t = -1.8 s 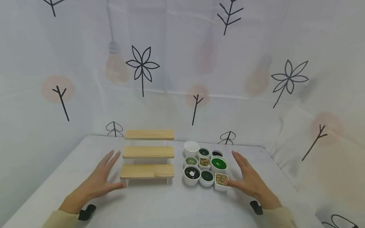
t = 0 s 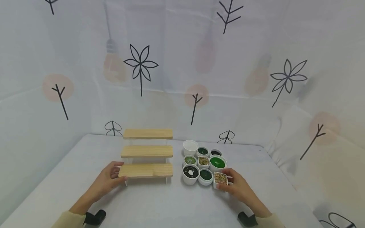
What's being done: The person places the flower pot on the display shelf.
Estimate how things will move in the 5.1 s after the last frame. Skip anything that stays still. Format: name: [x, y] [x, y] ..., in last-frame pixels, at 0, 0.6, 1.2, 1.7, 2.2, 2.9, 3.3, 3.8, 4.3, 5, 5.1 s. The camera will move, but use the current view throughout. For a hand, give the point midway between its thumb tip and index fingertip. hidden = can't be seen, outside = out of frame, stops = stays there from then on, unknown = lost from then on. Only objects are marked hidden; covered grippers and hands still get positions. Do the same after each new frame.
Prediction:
square white pot with pebbles: [220, 180] [221, 180] [221, 181] [217, 173] [200, 157] [170, 134] [153, 128] [138, 127] [133, 128] stops
right hand: [224, 179] [224, 181] [225, 180] [220, 173] [203, 157] [172, 133] [155, 127] [141, 125] [136, 126] [142, 124] [147, 123]

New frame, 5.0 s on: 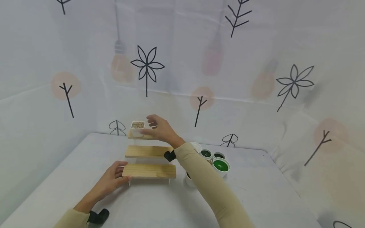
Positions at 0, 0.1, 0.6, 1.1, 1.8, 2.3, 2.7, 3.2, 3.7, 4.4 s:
small round white pot with dark green filling: [209, 181] [209, 181] [209, 181] [209, 181] [209, 181] [209, 181] [209, 179] [210, 180] [210, 180] [216, 173]
right hand: [148, 125] [153, 125] [181, 137] [200, 155] [212, 172] [211, 177] [211, 179] [211, 180] [211, 181] [218, 173]

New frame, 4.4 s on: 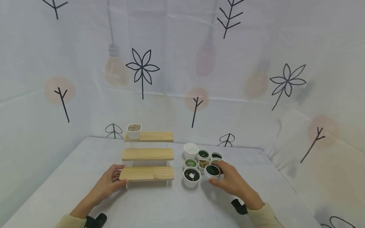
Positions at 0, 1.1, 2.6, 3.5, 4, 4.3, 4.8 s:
small round white pot with dark green filling: [213, 172] [178, 140] [151, 131] stops
right hand: [215, 172] [181, 141] [154, 131] [173, 133] [193, 144] [197, 154] [196, 166]

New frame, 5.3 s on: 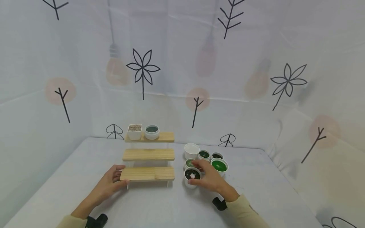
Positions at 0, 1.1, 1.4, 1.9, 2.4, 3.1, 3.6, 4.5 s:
round white pot with black filling and white center: [192, 177] [192, 178] [192, 178] [193, 176] [190, 161] [177, 134] [169, 130] [167, 130]
right hand: [195, 173] [196, 176] [196, 176] [196, 174] [194, 159] [181, 131] [172, 127] [171, 126]

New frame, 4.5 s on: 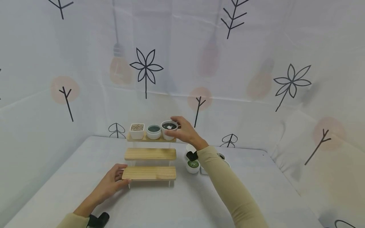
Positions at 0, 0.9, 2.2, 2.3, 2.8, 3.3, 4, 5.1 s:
large round white pot with bright green filling: [222, 167] [222, 167] [218, 166] [219, 166] [219, 166] [219, 167] [221, 166] [204, 161]
right hand: [174, 125] [205, 140] [223, 163] [224, 163] [225, 164] [225, 165] [226, 164] [208, 159]

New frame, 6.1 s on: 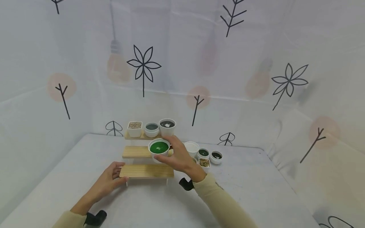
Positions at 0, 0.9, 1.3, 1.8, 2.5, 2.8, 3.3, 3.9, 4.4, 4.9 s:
large round white pot with bright green filling: [159, 149] [136, 146] stops
right hand: [163, 148] [140, 145] [139, 144] [141, 145] [174, 152] [185, 155] [202, 153] [208, 157] [209, 159] [208, 164]

